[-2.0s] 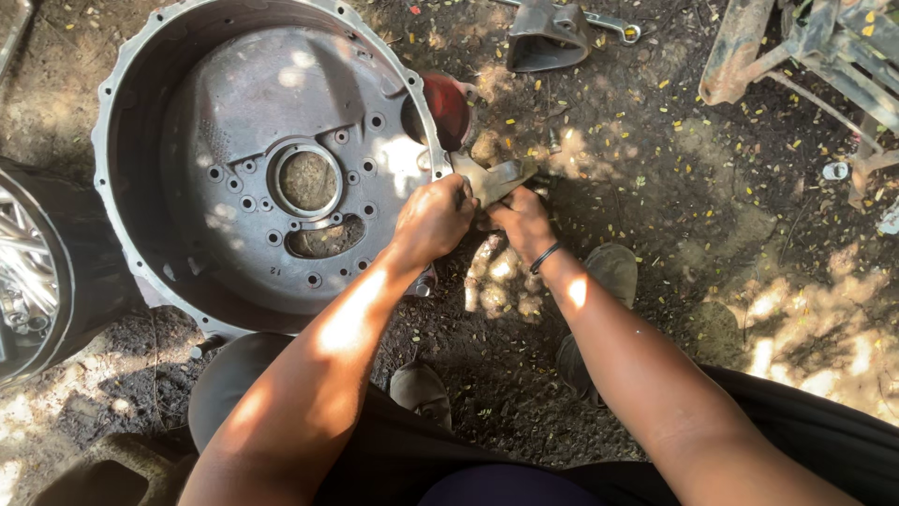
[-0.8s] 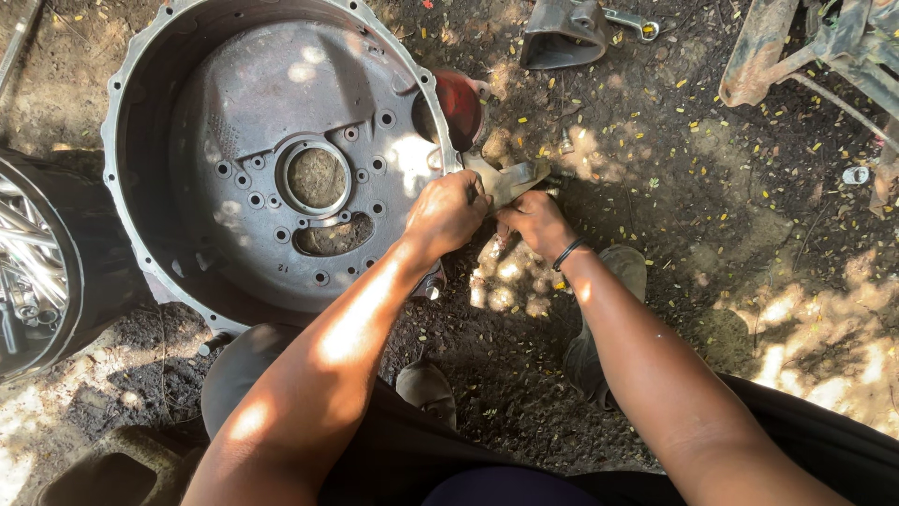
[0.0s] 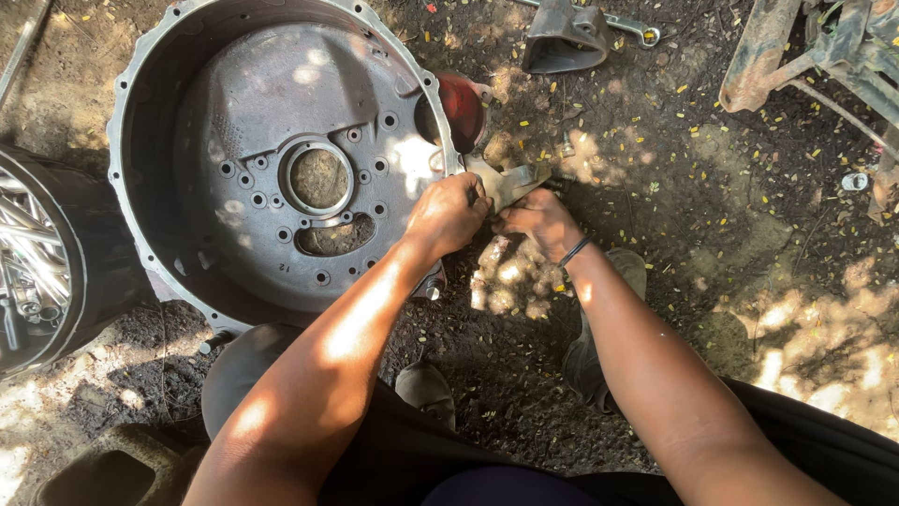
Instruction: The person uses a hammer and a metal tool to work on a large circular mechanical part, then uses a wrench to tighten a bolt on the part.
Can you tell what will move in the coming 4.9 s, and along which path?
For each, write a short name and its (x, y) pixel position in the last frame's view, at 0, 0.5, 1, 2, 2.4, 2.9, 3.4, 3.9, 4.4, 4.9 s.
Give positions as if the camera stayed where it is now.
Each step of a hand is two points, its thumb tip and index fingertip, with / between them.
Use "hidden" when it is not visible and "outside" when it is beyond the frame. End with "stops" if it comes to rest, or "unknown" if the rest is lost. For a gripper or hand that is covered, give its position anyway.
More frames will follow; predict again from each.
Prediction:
right hand: (505, 215)/(496, 205) (506, 205)/(499, 197) (505, 202)/(499, 204) (499, 197)/(492, 197) (504, 199)/(503, 198) (498, 194)/(488, 200) (511, 204)/(502, 205) (510, 205)/(503, 198) (504, 201)/(497, 199) (501, 199)/(491, 202)

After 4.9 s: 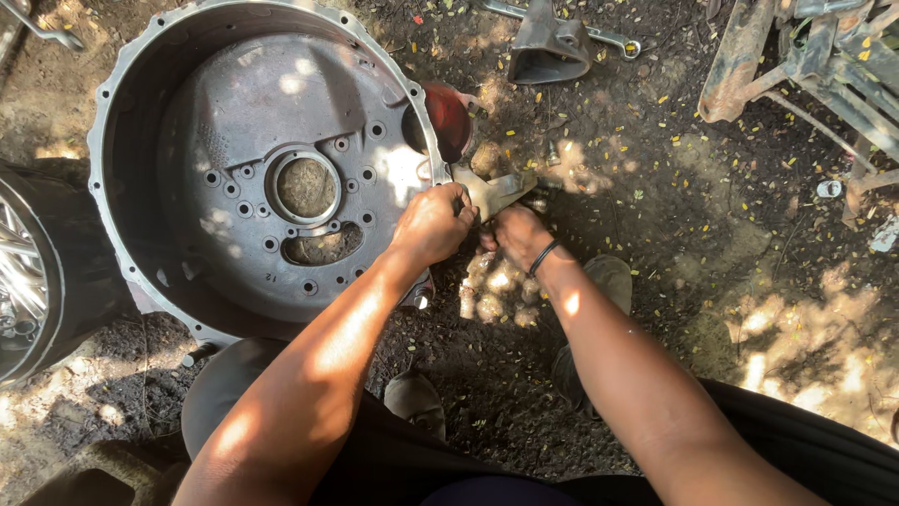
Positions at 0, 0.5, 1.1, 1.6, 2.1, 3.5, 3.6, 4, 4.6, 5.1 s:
right hand: (491, 211)/(481, 215) (491, 209)/(487, 217) (496, 214)/(493, 210) (489, 217)/(488, 220) (489, 213)/(489, 214) (495, 233)/(479, 214) (484, 215)/(477, 220) stops

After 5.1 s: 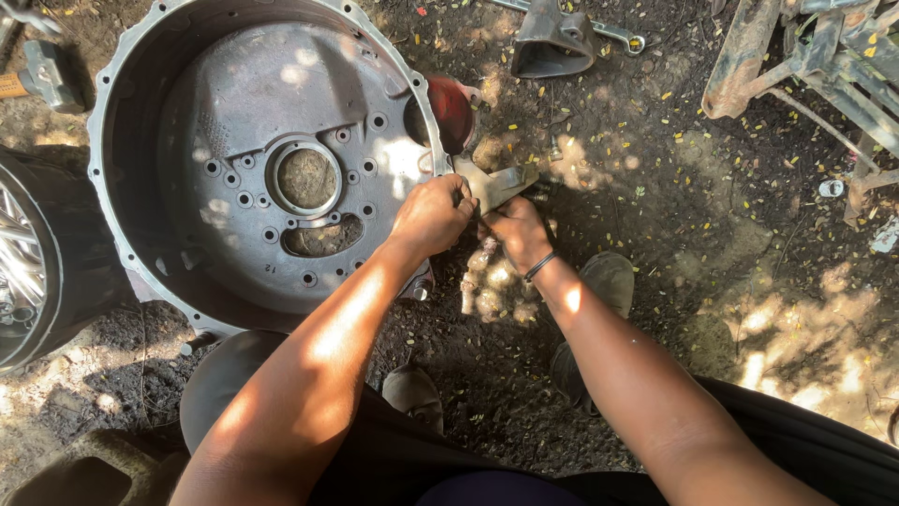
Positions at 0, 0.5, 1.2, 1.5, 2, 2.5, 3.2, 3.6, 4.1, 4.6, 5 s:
left hand: (474, 200)/(460, 201) (459, 179)/(473, 183) (463, 194)/(476, 183) (466, 191)/(469, 185) (467, 183)/(472, 189) (474, 195)/(476, 201) (475, 199)/(473, 205) (477, 197)/(476, 203) (471, 186)/(478, 198) stops
right hand: (483, 216)/(477, 208) (482, 206)/(487, 204) (590, 175)/(593, 175) (498, 215)/(496, 209) (504, 211)/(515, 194) (506, 204)/(505, 205) (505, 205)/(493, 205) (506, 199)/(488, 200) (506, 200)/(487, 210) stops

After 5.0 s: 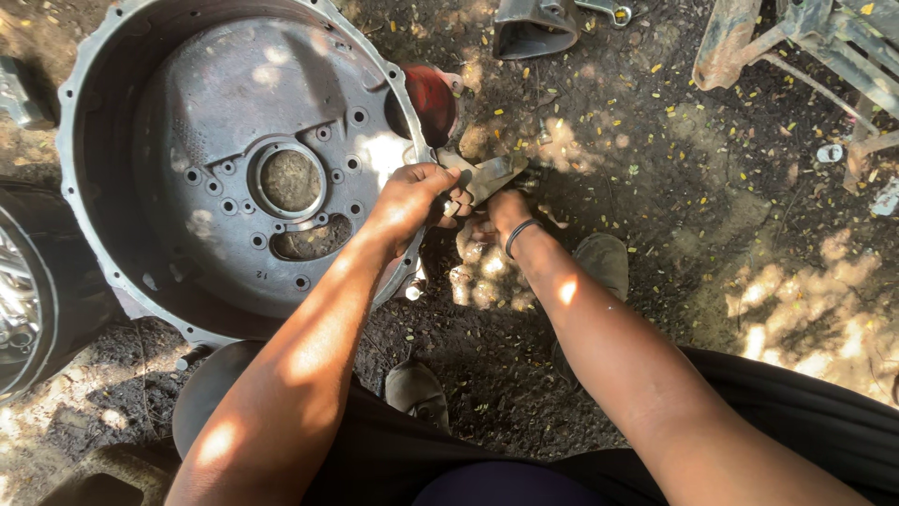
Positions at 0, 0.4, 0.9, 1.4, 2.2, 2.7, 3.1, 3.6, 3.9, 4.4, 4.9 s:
left hand: (455, 172)/(463, 185) (465, 182)/(444, 206) stops

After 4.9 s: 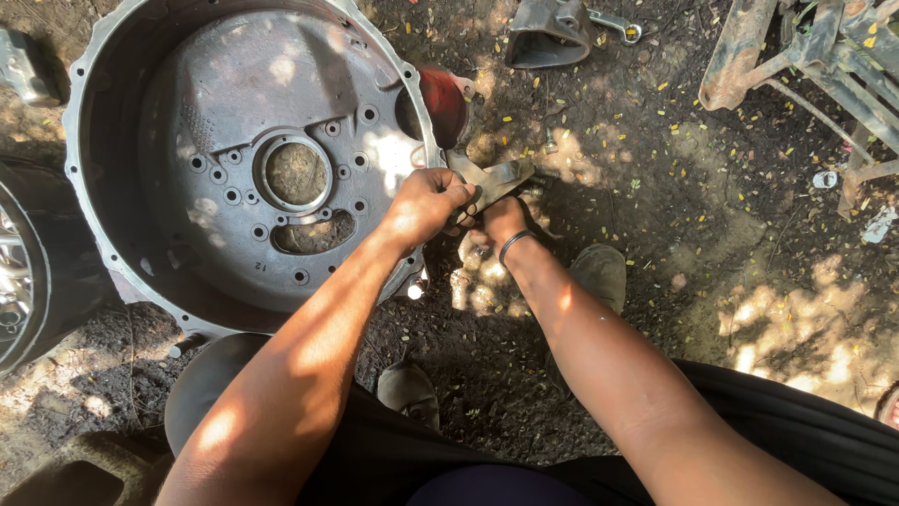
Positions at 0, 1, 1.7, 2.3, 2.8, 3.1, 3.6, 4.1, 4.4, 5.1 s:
right hand: (489, 195)/(477, 201) (486, 196)/(473, 201) (485, 196)/(471, 204) (488, 197)/(474, 199) (485, 192)/(474, 197) (485, 197)/(474, 198) (481, 199)/(471, 198) (487, 197)/(475, 200) (480, 197)/(471, 198) (471, 193)/(469, 199)

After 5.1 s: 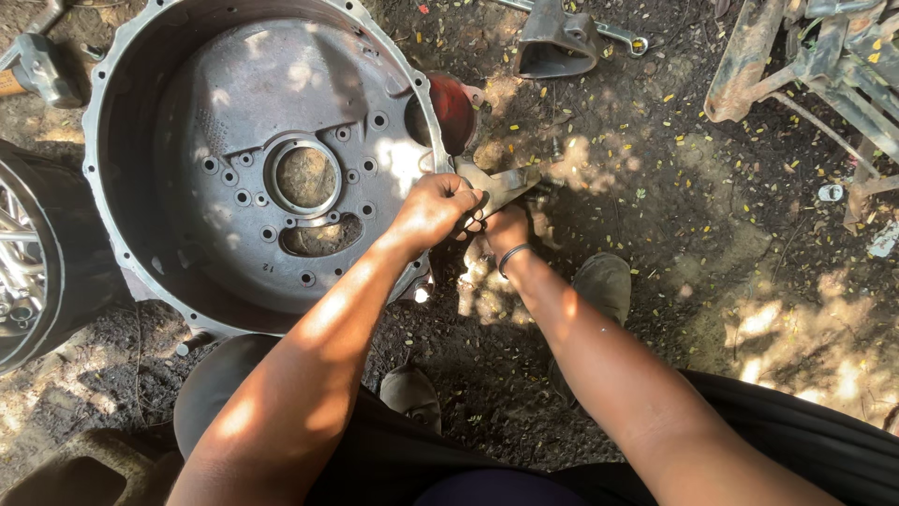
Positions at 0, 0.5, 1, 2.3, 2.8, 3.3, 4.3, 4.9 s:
tan cast metal mounting bracket: (496, 186) (496, 186) (496, 186) (496, 186) (496, 186) (496, 186) (463, 207) (449, 210)
left hand: (479, 192)/(468, 211) (480, 192)/(469, 211) (481, 194)/(470, 211) (480, 195)/(469, 213) (480, 192)/(468, 211) (480, 197)/(465, 212) (442, 139)/(455, 157) (437, 136)/(452, 161)
right hand: (480, 202)/(478, 208) (474, 203)/(473, 209) (478, 197)/(478, 208) (478, 207)/(475, 210) (488, 216)/(482, 201) (481, 200)/(480, 210) (450, 195)/(458, 161) (445, 194)/(448, 174)

